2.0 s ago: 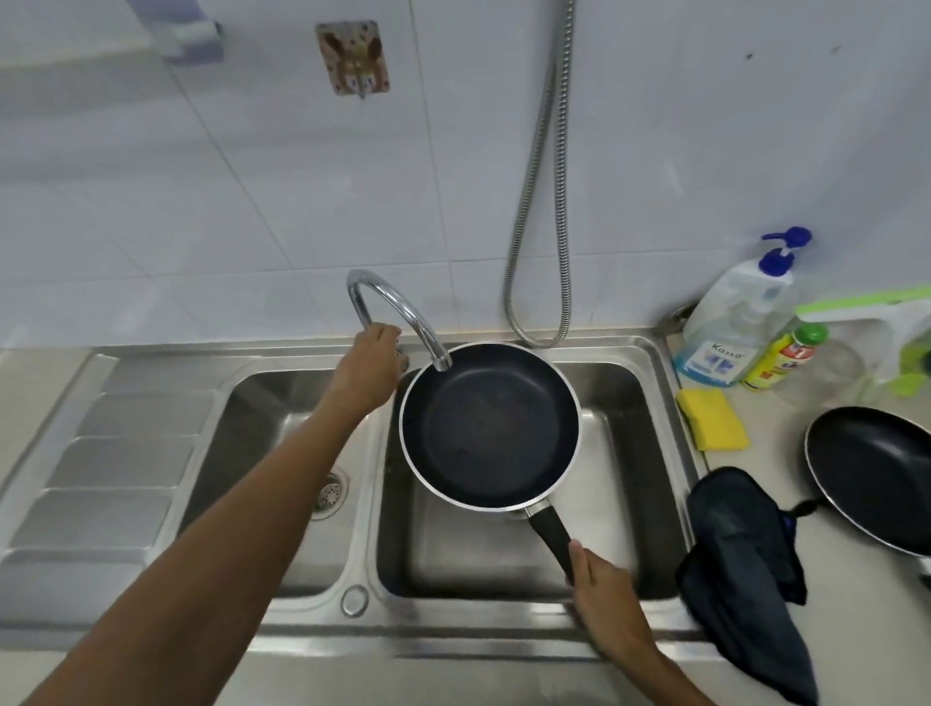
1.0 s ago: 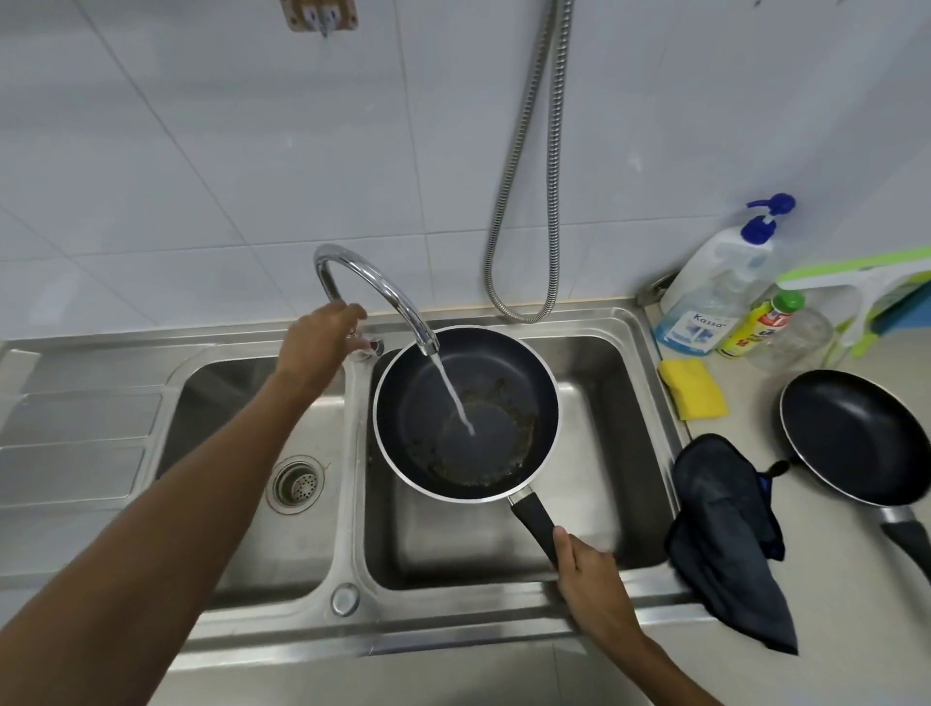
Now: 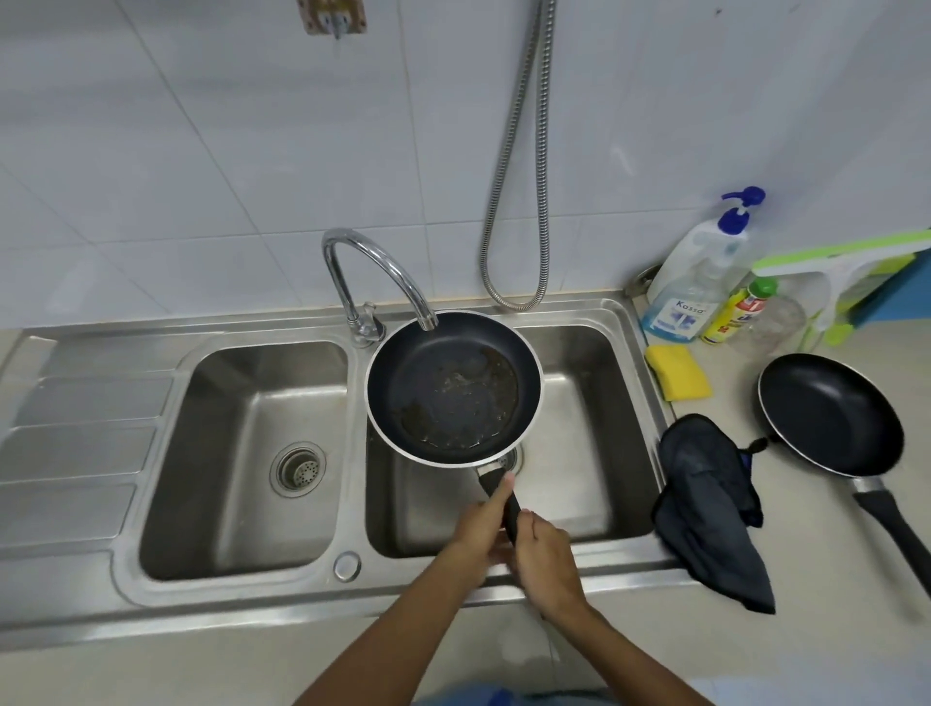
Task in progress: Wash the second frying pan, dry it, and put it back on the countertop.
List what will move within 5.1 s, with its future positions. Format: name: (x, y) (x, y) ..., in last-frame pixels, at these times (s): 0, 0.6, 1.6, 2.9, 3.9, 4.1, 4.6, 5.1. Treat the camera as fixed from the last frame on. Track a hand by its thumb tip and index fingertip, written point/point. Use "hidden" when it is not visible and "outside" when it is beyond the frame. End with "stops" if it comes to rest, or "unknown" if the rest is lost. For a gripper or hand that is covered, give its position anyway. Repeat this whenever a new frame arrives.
black frying pan with silver rim: (454, 389) (477, 396) (511, 385) (504, 421) (475, 404) (497, 409) (523, 401) (507, 405)
yellow sponge: (678, 371) (678, 371) (464, 430) (432, 424) (534, 392) (518, 355) (443, 388) (473, 435)
left hand: (521, 477)/(524, 513) (540, 481)/(542, 526) (542, 505)/(536, 544) (504, 543)/(491, 572) (487, 527)/(468, 565) (495, 538)/(479, 568) (511, 533)/(494, 567) (504, 531)/(487, 557)
right hand: (527, 510)/(505, 536) (610, 454)/(619, 465) (488, 447)/(463, 432) (423, 444)/(431, 420) (565, 406)/(537, 383) (544, 374)/(525, 342) (441, 363)/(431, 348) (493, 467)/(475, 440)

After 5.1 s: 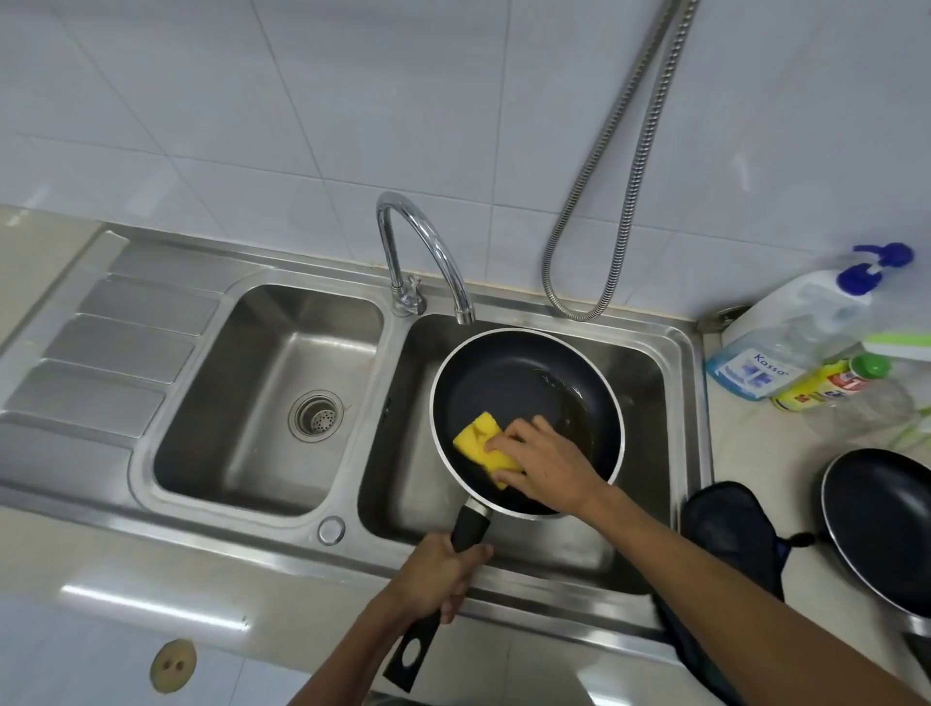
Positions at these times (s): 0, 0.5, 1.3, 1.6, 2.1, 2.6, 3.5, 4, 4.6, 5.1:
black frying pan with silver rim: (528, 422) (545, 426) (505, 413) (521, 411) (506, 429) (491, 435) (524, 428) (532, 440) (516, 442) (527, 425)
yellow sponge: (484, 443) (476, 432) (522, 451) (451, 418) (539, 487) (575, 454) (746, 449) stops
left hand: (488, 551)/(462, 573) (504, 552)/(473, 573) (486, 533)/(462, 557) (493, 532)/(476, 558) (483, 546)/(459, 573) (479, 551)/(457, 578) (539, 545)/(538, 581) (556, 582)/(555, 598) (545, 606)/(552, 614) (558, 630)/(574, 623)
right hand: (498, 478)/(487, 445) (481, 454)/(479, 420) (520, 455)/(520, 432) (463, 430)/(443, 403) (541, 487)/(557, 501) (567, 460)/(565, 445) (520, 517)/(517, 569) (515, 542)/(515, 563) (506, 556)/(510, 571) (532, 547)/(538, 560)

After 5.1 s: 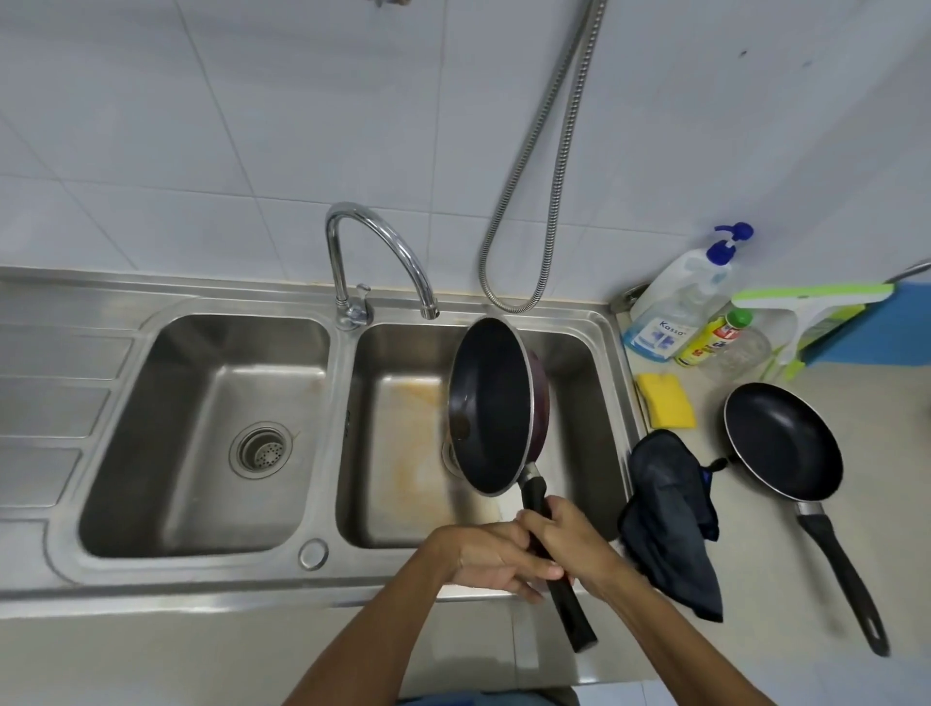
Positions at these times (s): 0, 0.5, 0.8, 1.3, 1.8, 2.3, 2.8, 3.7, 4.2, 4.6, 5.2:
black frying pan with silver rim: (496, 406) (483, 405) (469, 402) (486, 395) (485, 398) (477, 388) (469, 404) (470, 415) (480, 409) (457, 431) (446, 440)
chrome faucet handle: (358, 306) (358, 306) (360, 309) (355, 311) (363, 326) stops
left hand: (559, 578)/(569, 570) (384, 439)/(371, 448) (391, 313)/(390, 298) (366, 333)/(369, 308) (370, 407)/(365, 358) (376, 440)/(361, 440) (524, 496)/(524, 539) (510, 521)/(515, 549) (521, 498)/(527, 529) (502, 504)/(508, 522) (502, 511)/(516, 528)
right hand: (520, 515)/(526, 526) (525, 504)/(516, 527) (507, 497)/(498, 524) (501, 496)/(503, 515) (497, 509)/(498, 485) (491, 496)/(489, 472) (500, 520)/(482, 508) (502, 542)/(487, 542) (507, 517)/(493, 509) (493, 514)/(488, 537) (503, 527)/(490, 540)

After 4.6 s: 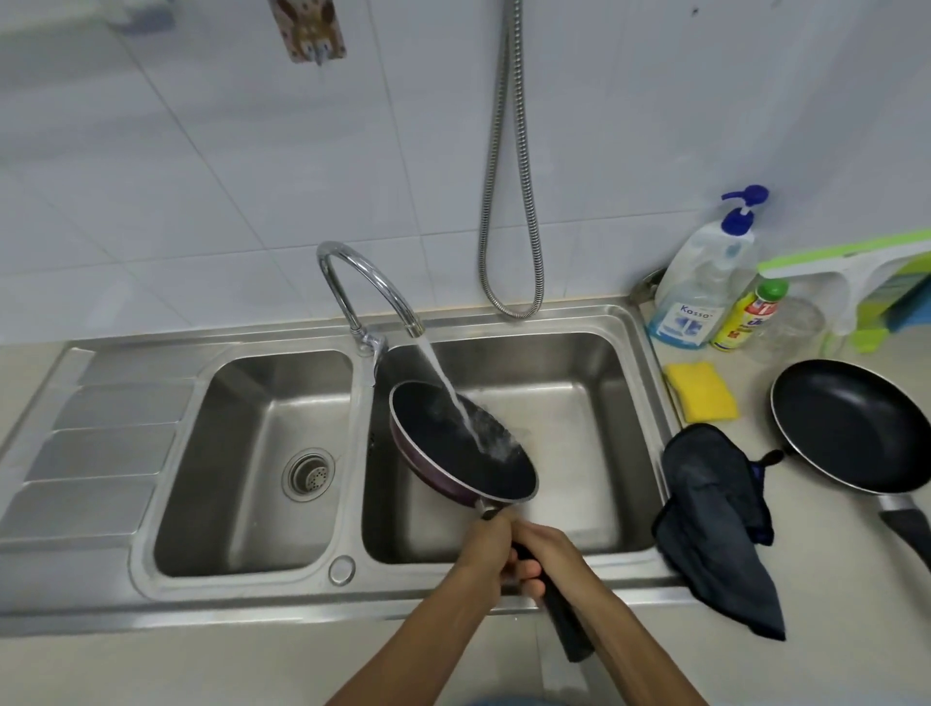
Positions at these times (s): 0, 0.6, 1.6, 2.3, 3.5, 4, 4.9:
black frying pan with silver rim: (463, 444) (450, 454) (479, 408) (461, 400) (527, 412) (525, 425) (517, 410)
chrome faucet handle: (377, 351) (377, 351) (377, 351) (377, 351) (371, 353) (366, 343) (369, 332)
left hand: (513, 514)/(523, 533) (513, 522)/(529, 539) (548, 501)/(545, 533) (515, 485)/(521, 522) (373, 372)/(353, 331) (376, 352)/(353, 331) (415, 391)/(380, 387)
right hand: (502, 525)/(498, 549) (510, 538)/(497, 552) (510, 539)/(507, 503) (492, 518)/(490, 482) (552, 528)/(564, 487) (558, 535)/(570, 494) (563, 532)/(575, 468)

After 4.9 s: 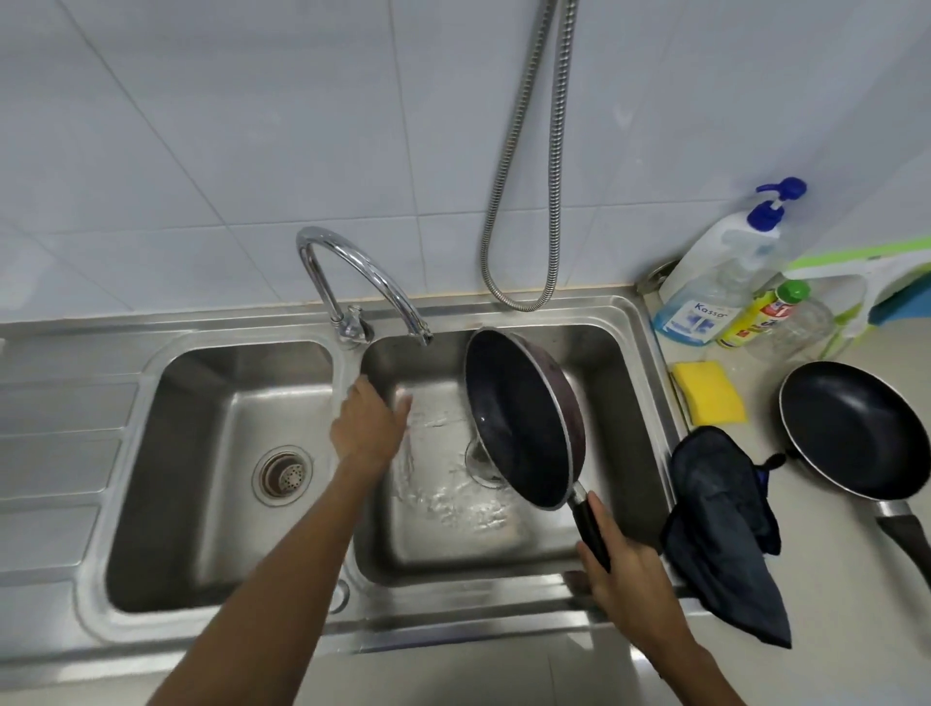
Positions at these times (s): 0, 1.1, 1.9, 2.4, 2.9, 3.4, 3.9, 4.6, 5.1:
black frying pan with silver rim: (525, 418) (519, 439) (537, 427) (557, 418) (503, 410) (506, 391) (531, 436) (514, 424) (547, 427)
dark drying cloth: (724, 530) (724, 530) (720, 506) (527, 474) (535, 353) (447, 465) (552, 367) (454, 460) (510, 357)
left hand: (409, 394)/(367, 388) (568, 535)/(568, 562) (578, 547)/(563, 577) (561, 564)/(533, 588) (530, 546)/(513, 573) (509, 551)/(514, 575) (531, 582)/(510, 605) (515, 567)/(498, 595) (555, 573)/(541, 601)
right hand: (577, 550)/(592, 485) (570, 549)/(574, 563) (739, 517)/(742, 474) (528, 502)/(497, 467) (544, 386)/(532, 345) (440, 463)/(433, 430) (592, 386)/(561, 355) (494, 497)/(469, 475) (527, 375)/(510, 342)

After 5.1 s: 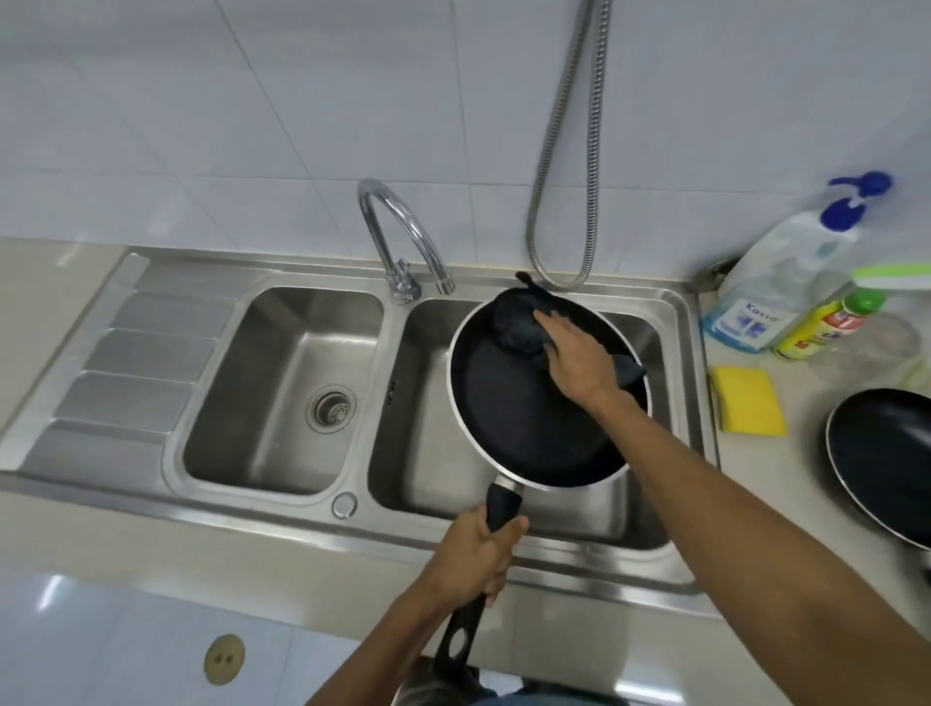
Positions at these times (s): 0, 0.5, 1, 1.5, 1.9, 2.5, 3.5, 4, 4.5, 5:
black frying pan with silver rim: (548, 390) (531, 366) (515, 375) (570, 407) (558, 402) (587, 406) (782, 471) outside outside outside
dark drying cloth: (541, 332) (555, 422) (511, 440) (647, 324) (737, 454) (781, 537) stops
left hand: (528, 521)/(509, 543) (509, 492)/(486, 504) (516, 499)/(494, 521) (554, 537)/(525, 569) (563, 537)/(548, 560) (616, 530)/(615, 587) (821, 617)/(866, 673) outside outside outside
right hand: (550, 348)/(540, 315) (580, 437)/(558, 424) (540, 457)/(522, 435) (675, 329)/(671, 310) (770, 457)/(766, 433) (680, 569)/(690, 523) outside/(818, 636) outside outside outside

